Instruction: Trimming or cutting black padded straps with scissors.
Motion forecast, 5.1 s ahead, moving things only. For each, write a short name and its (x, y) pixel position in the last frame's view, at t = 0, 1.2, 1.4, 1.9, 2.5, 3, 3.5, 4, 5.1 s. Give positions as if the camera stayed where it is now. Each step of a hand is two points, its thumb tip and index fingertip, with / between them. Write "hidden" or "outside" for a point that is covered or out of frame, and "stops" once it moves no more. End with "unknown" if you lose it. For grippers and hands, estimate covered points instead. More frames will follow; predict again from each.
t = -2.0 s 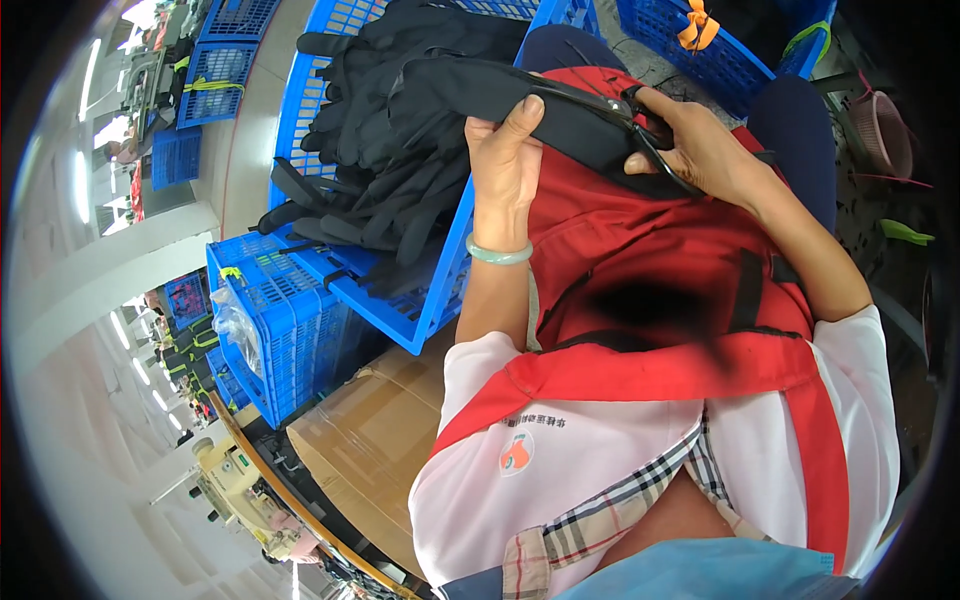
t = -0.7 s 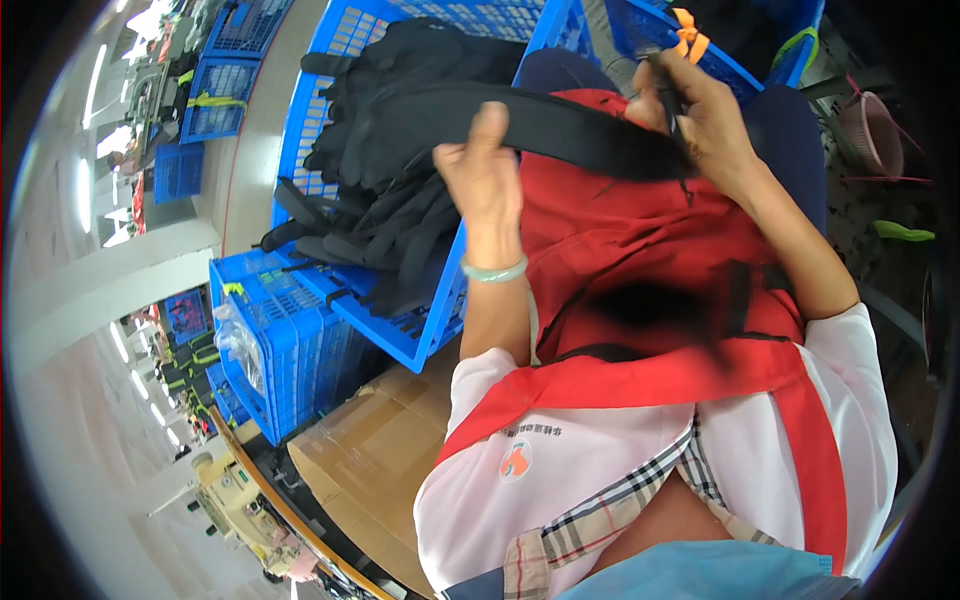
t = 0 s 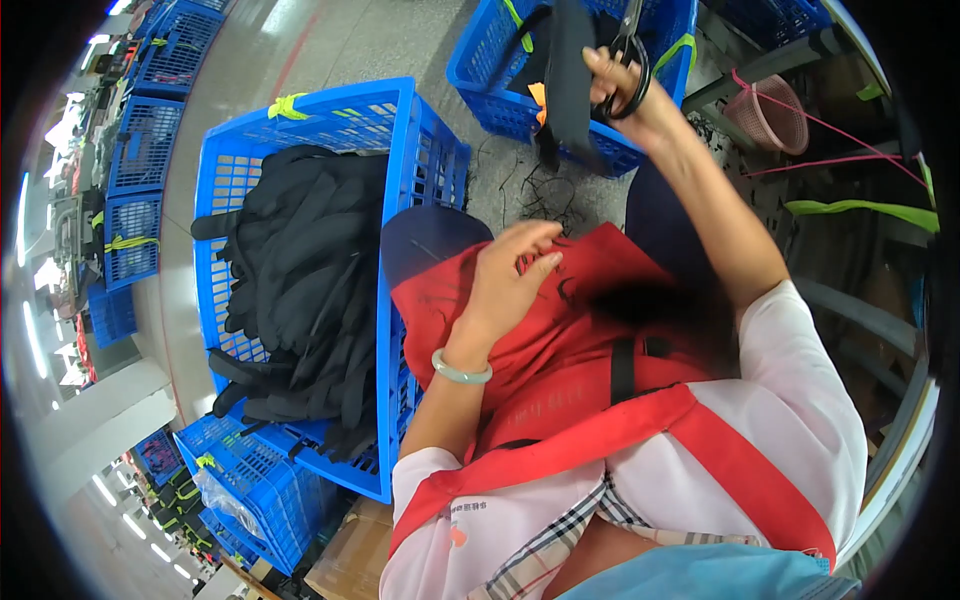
black-handled metal scissors: (626, 42) (569, 78) (576, 73) (558, 103) (506, 234) (501, 224) (527, 293) (494, 291) (482, 271)
black padded strap: hidden hidden (338, 297) (302, 270) (411, 275) (410, 288) (369, 296) (377, 310) (370, 307)
left hand: (553, 262)/(555, 234) (428, 295)/(429, 281) (341, 311)/(332, 301) (300, 307)/(290, 291) (409, 334)/(409, 325) (476, 319)/(466, 290) (384, 299)/(368, 269) (397, 307)/(382, 292) (400, 304)/(383, 288)
right hand: (581, 57)/(611, 82) (582, 93)/(590, 83) (577, 90)/(581, 82) (554, 136)/(560, 133) (503, 285)/(508, 262) (496, 303)/(503, 280) (530, 339)/(536, 312) (519, 362)/(513, 286) (486, 333)/(499, 274)

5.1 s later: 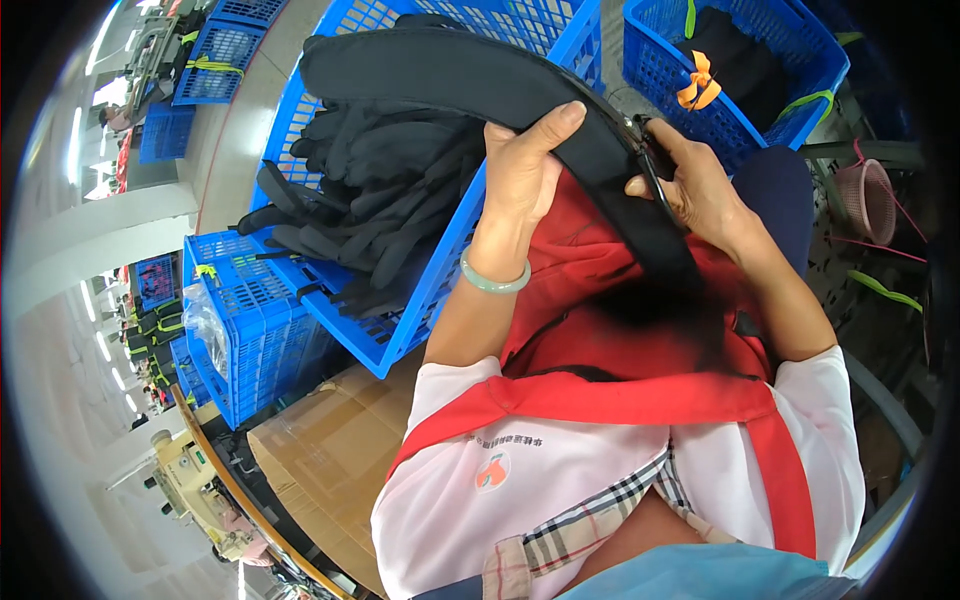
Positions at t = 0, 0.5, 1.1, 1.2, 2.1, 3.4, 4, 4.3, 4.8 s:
black-handled metal scissors: (636, 138) (639, 137) (697, 35) (719, 32) (702, 94) (863, 136) (674, 165) (653, 167) (658, 200)
black padded strap: (540, 97) (545, 97) (534, 2) (557, 21) (560, 247) (626, 170) (510, 104) (498, 100) (501, 105)
left hand: (573, 107)/(562, 87) (586, 114)/(576, 95) (586, 43)/(576, 22) (597, 106)/(590, 76) (636, 135)/(633, 122) (694, 249)/(679, 170) (624, 160)/(603, 125) (594, 162)/(574, 130) (597, 184)/(580, 141)
right hand: (621, 191)/(643, 155) (631, 191)/(654, 161) (668, 79)/(673, 89) (684, 69)/(684, 76) (670, 125)/(666, 139) (829, 135)/(818, 118) (642, 199)/(652, 180) (644, 219)/(652, 195) (660, 277)/(671, 204)

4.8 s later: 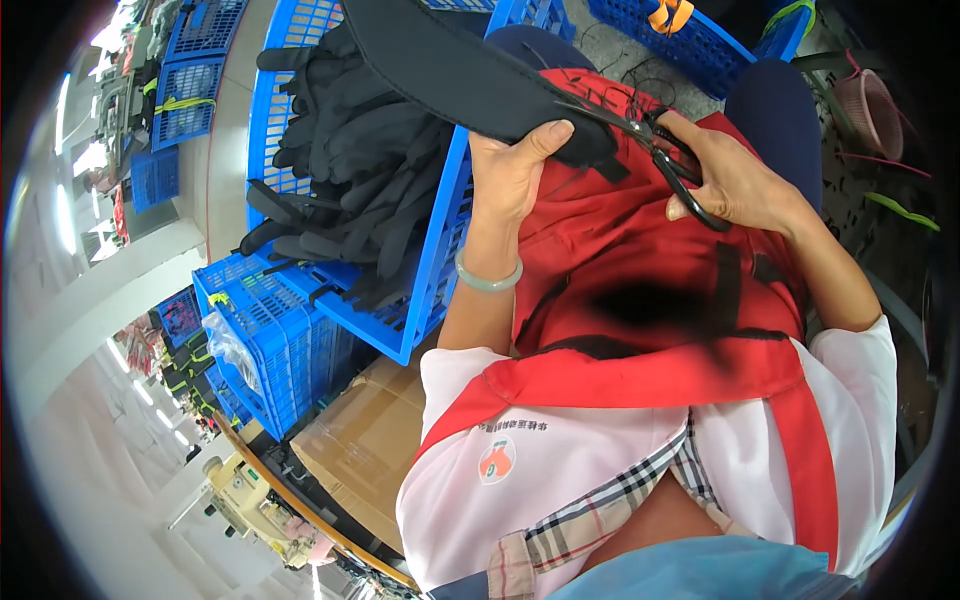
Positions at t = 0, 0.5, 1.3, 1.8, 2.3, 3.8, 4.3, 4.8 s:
black-handled metal scissors: (642, 135) (634, 138) (618, 133) (621, 133) (612, 129) (612, 126) (624, 122) (620, 121)
black padded strap: (442, 72) (447, 77) (456, 79) (481, 92) (475, 92) (501, 96) (515, 90) (517, 93)
left hand: (568, 131)/(538, 88) (565, 135)/(540, 96) (549, 125)/(526, 94) (528, 118)/(514, 91) (546, 125)/(527, 98) (555, 121)/(533, 91) (539, 105)/(524, 74) (546, 111)/(530, 80)
right hand: (658, 220)/(659, 137) (645, 205)/(661, 157) (629, 184)/(631, 134) (629, 171)/(637, 143) (618, 163)/(630, 137) (626, 171)/(634, 131) (627, 157)/(645, 134) (628, 159)/(642, 128)

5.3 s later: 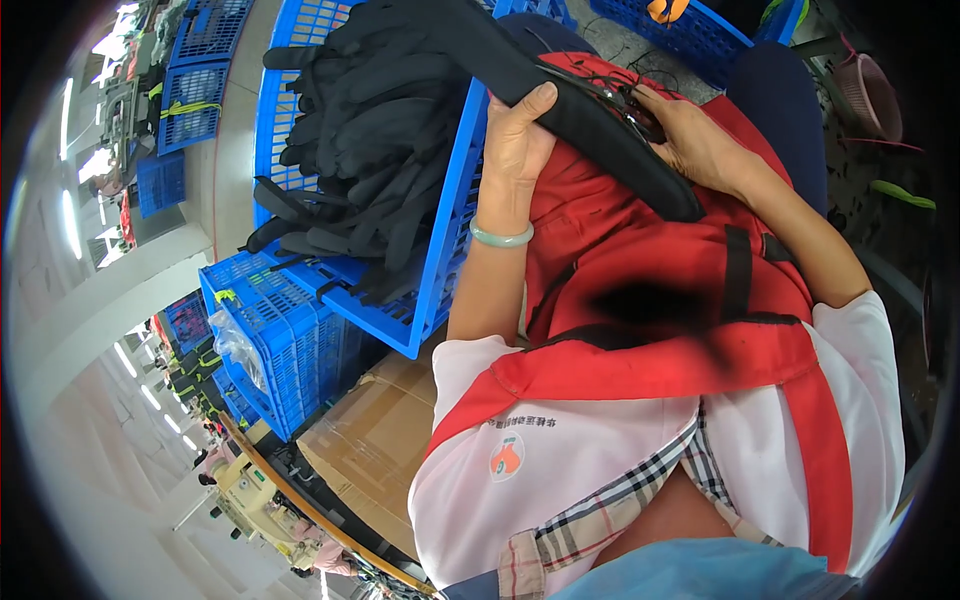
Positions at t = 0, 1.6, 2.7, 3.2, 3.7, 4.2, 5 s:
black-handled metal scissors: (617, 102) (608, 89) (609, 84) (608, 80) (609, 81) (603, 79) (597, 70)
black padded strap: (525, 81) (525, 74) (535, 74) (539, 81) (549, 85) (553, 84) (558, 84)
left hand: (554, 89)/(532, 59) (542, 78)/(527, 56) (539, 68)/(523, 46) (523, 63)/(524, 46) (529, 61)/(523, 40) (538, 65)/(531, 43) (536, 58)/(530, 36)
right hand: (628, 142)/(631, 99) (622, 126)/(630, 100) (628, 115)/(627, 93) (631, 119)/(626, 89) (627, 113)/(624, 82) (618, 107)/(623, 89) (615, 104)/(617, 81)

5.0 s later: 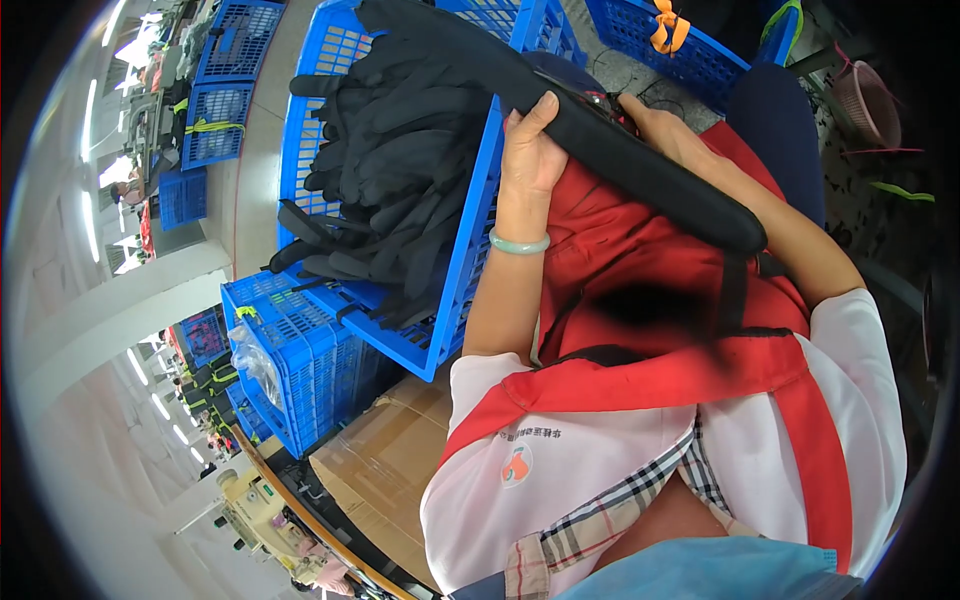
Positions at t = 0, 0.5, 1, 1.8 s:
black-handled metal scissors: (603, 105) (615, 93) (717, 71) outside
black padded strap: (567, 120) (579, 118) (684, 153) hidden
left hand: (546, 97)/(540, 75) (559, 89)/(556, 69) (659, 72)/(671, 73) (564, 49)/(576, 37)
right hand: (620, 137)/(623, 114) (611, 116)/(624, 103) (724, 99)/(714, 80) outside/(704, 1)

